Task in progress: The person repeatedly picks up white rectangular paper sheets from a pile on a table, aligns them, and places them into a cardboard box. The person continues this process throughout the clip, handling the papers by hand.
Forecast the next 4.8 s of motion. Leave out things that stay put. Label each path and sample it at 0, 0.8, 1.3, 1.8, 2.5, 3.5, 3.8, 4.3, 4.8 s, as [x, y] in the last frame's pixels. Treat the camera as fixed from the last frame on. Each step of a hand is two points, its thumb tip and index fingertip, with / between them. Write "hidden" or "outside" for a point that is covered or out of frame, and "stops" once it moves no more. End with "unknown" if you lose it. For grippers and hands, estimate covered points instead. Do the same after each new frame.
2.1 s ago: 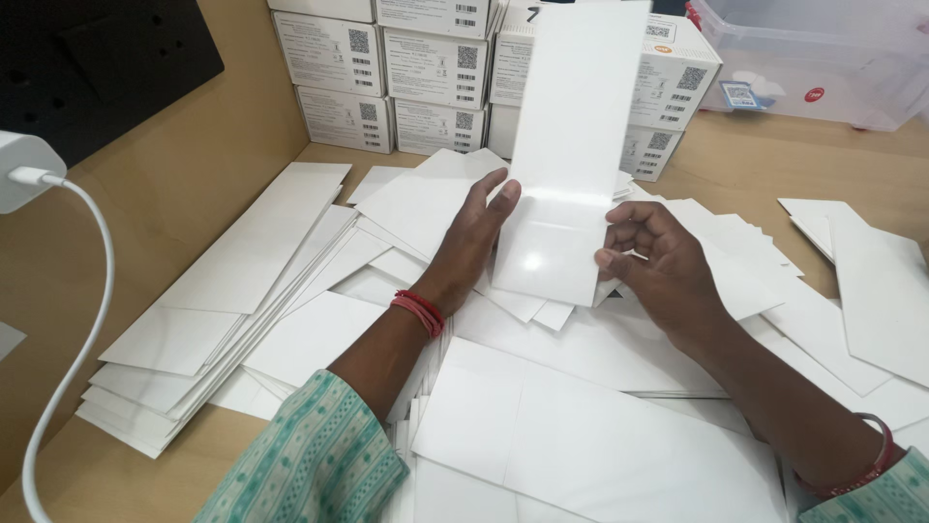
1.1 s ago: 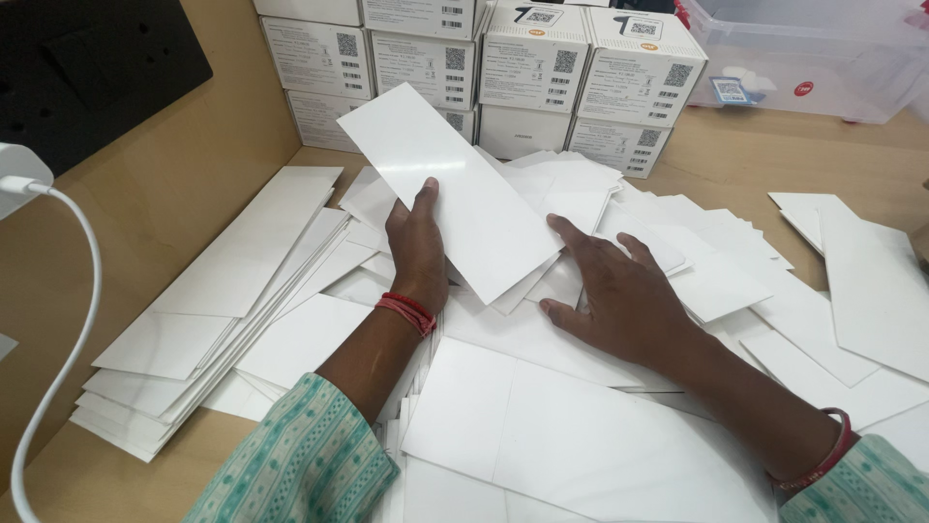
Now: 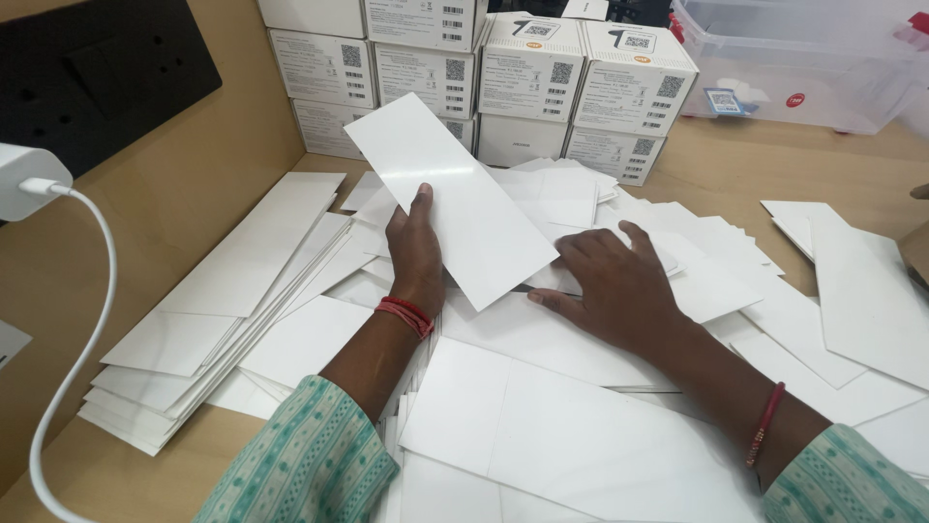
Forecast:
bunch of white paper sheets: [449, 198] [449, 197] [450, 199] [450, 198] [451, 197] [449, 210] [446, 211] [449, 212] [458, 221]
white paper sheet: [544, 208] [559, 226] [559, 227] [563, 222] [553, 154] [456, 207] [452, 208] [454, 209] hidden
white paper sheet: hidden hidden hidden hidden hidden [559, 256] [544, 212] [566, 147] [461, 222]
left hand: [423, 188]/[431, 185] [426, 186]/[435, 183] [428, 186]/[436, 186] [427, 185]/[434, 184] [440, 183]/[444, 182] [437, 198]/[436, 193] [428, 196]/[430, 193] [428, 195]/[433, 195] [449, 198]/[442, 195]
right hand: [534, 299]/[559, 254] [575, 294]/[598, 240] [575, 297]/[596, 238] [582, 275]/[616, 226] [625, 222]/[644, 207] [558, 306]/[579, 236] [580, 284]/[614, 221] [622, 230]/[659, 202] [539, 318]/[547, 266]

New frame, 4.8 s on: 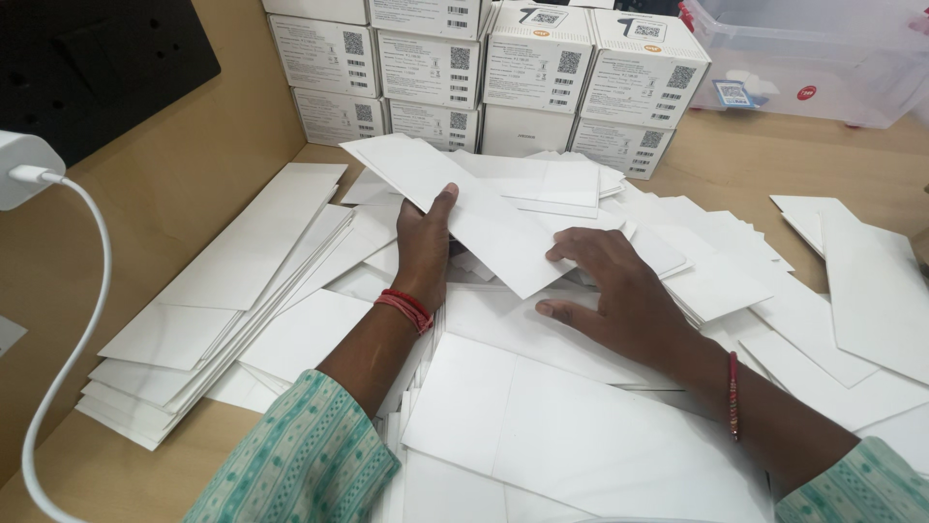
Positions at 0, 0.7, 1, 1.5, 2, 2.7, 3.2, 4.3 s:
bunch of white paper sheets: [462, 212] [496, 213] [471, 209] [462, 209] stops
white paper sheet: [464, 214] [498, 213] [474, 209] [465, 209] stops
left hand: [452, 189]/[445, 186] [490, 205]/[492, 198] [457, 198]/[461, 192] [445, 195]/[448, 193] stops
right hand: [544, 312]/[553, 259] [546, 321]/[546, 278] [570, 276]/[575, 232] [569, 273]/[585, 251] [566, 278]/[580, 250] [573, 270]/[582, 230] [584, 263]/[615, 244] [589, 266]/[621, 221]

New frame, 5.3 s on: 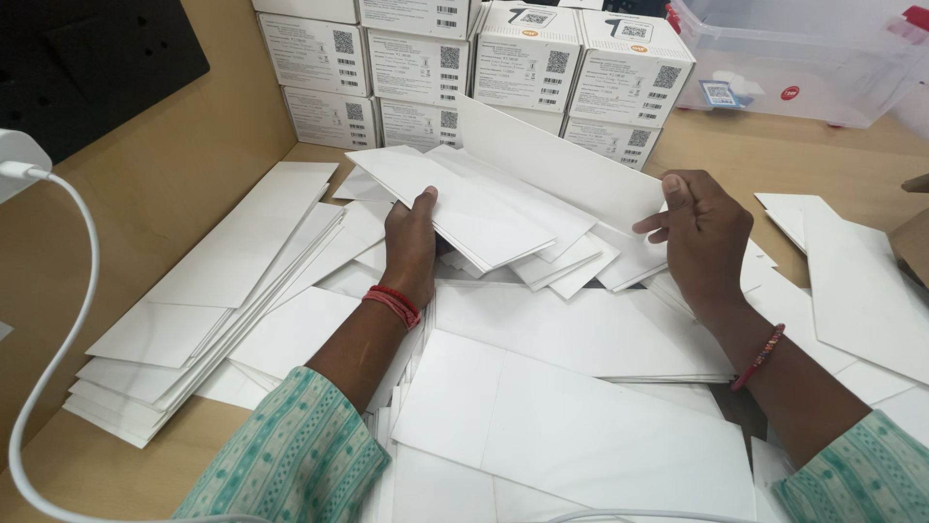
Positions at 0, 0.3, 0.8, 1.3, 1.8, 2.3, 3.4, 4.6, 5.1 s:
bunch of white paper sheets: [453, 206] [457, 214] [463, 209] [482, 194] [503, 201] [466, 198] [468, 215] [466, 215] [479, 233]
white paper sheet: [559, 167] [518, 183] [506, 198] [489, 187] [506, 201] [475, 198] [475, 215] [465, 212] hidden
white paper sheet: hidden hidden hidden hidden hidden [544, 213] [548, 202] [519, 200] [478, 231]
left hand: [430, 191]/[436, 195] [438, 191]/[444, 196] [454, 194]/[446, 202] [469, 192]/[471, 184] [483, 204]/[490, 194] [438, 176]/[451, 185] [451, 200]/[451, 197] [466, 211]/[457, 202] [474, 222]/[471, 219]
right hand: [668, 176]/[654, 189] [607, 220]/[612, 210] [546, 269]/[552, 257] [538, 289]/[543, 278] [514, 326]/[506, 248] [552, 283]/[549, 237] [565, 263]/[598, 207] [522, 285]/[534, 229] [515, 313]/[506, 291]

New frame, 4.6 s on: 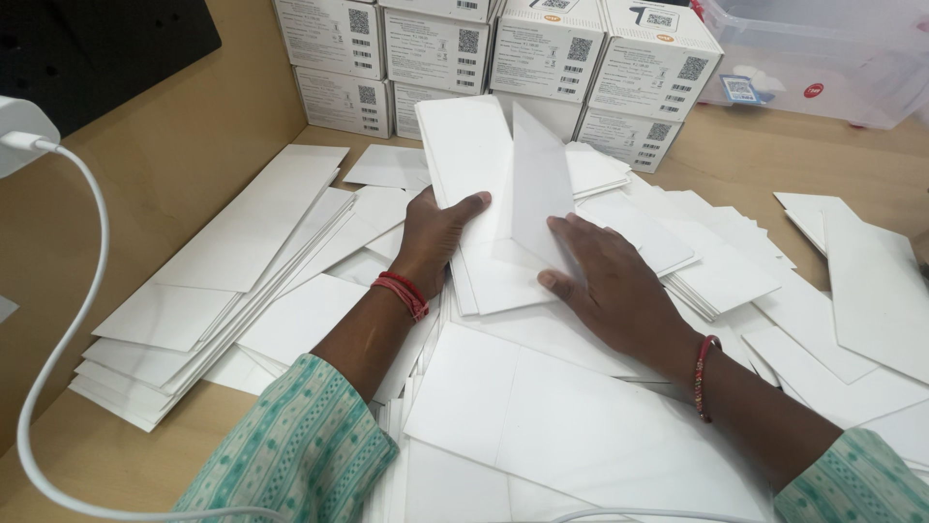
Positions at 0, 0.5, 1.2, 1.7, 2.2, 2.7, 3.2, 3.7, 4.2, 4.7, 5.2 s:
bunch of white paper sheets: [483, 203] [497, 222] [460, 198] [470, 202] [472, 203] [468, 208] [496, 213] [462, 202] stops
white paper sheet: [541, 189] [497, 220] [465, 196] [473, 200] [476, 201] [472, 226] hidden hidden hidden hidden hidden
white paper sheet: hidden hidden [560, 201] [575, 217] [583, 225] [533, 189] [496, 216] [462, 201] stops
left hand: [484, 199]/[474, 190] [492, 210]/[487, 208] [446, 186]/[433, 181] [454, 187]/[450, 181] [451, 182]/[450, 182] [454, 172]/[453, 181] [496, 209]/[482, 191] [459, 186]/[449, 182] stops
right hand: [541, 277]/[554, 220] [533, 305]/[523, 283] [585, 255]/[590, 223] [583, 267]/[615, 215] [634, 224]/[643, 200] [603, 232]/[615, 178] [543, 288]/[548, 222] [574, 272]/[596, 226] [568, 281]/[596, 223] [593, 260]/[622, 205] [614, 237]/[666, 179]

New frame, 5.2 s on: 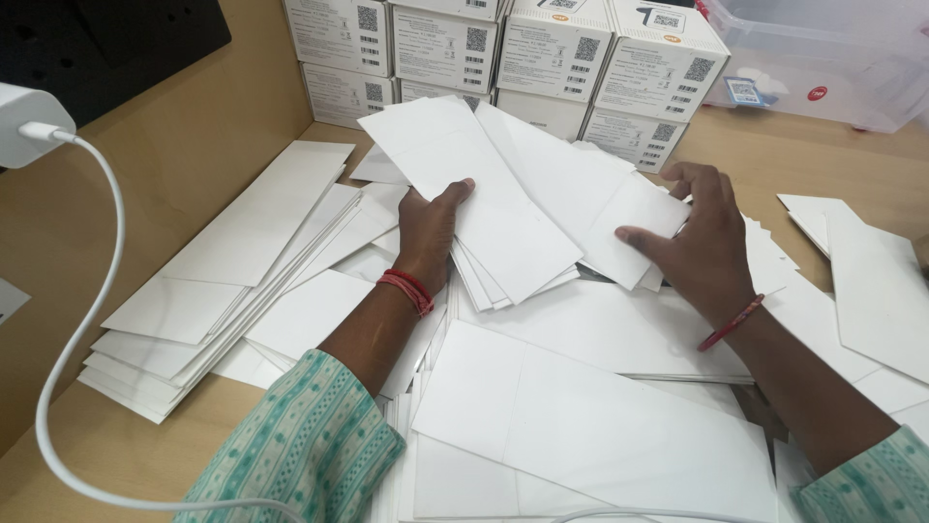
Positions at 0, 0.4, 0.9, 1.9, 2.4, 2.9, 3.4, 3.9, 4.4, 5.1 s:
bunch of white paper sheets: [470, 199] [473, 199] [476, 208] [485, 206] [485, 207] [484, 206] [480, 203] [479, 206] [501, 207] [594, 142]
white paper sheet: [576, 192] [608, 196] [494, 213] [493, 203] [493, 204] [493, 203] [489, 200] hidden hidden hidden
white paper sheet: hidden hidden [583, 208] [582, 219] [583, 219] [586, 213] [604, 118] [489, 201] [503, 209] hidden
left hand: [468, 183]/[460, 182] [468, 181]/[462, 179] [477, 179]/[465, 179] [484, 193]/[476, 183] [484, 193]/[476, 187] [484, 191]/[477, 186] [477, 171]/[471, 175] [481, 185]/[473, 183] [477, 169]/[472, 170] [571, 172]/[551, 150]
right hand: [622, 236]/[674, 178] [701, 192]/[693, 184] [575, 272]/[574, 235] [588, 272]/[606, 212] [588, 273]/[622, 213] [603, 257]/[636, 212] [656, 202]/[689, 189] [550, 297]/[561, 237] [546, 353]/[552, 230] [570, 280]/[647, 166]

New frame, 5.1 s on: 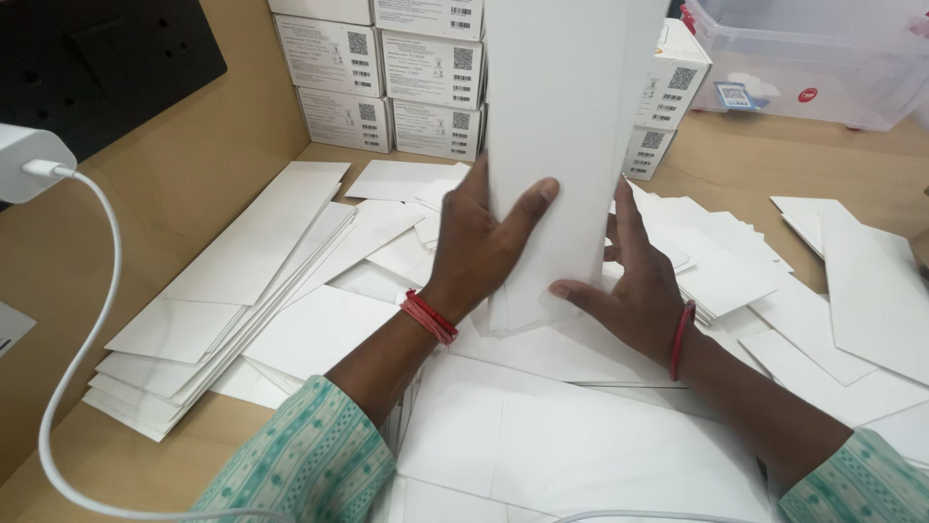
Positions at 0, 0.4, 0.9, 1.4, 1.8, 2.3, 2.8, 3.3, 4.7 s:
bunch of white paper sheets: [562, 160] [603, 169] [735, 161] [724, 133] [812, 229] hidden outside hidden hidden
left hand: [549, 187]/[533, 165] [592, 226]/[563, 190] [630, 296]/[625, 242] [618, 254]/[604, 230] [755, 242]/[729, 231] outside outside outside [504, 261]/[489, 245]
right hand: [555, 289]/[627, 178] [592, 247]/[585, 234] [603, 288]/[577, 260] [600, 256]/[589, 223] [783, 426]/[809, 310] unknown

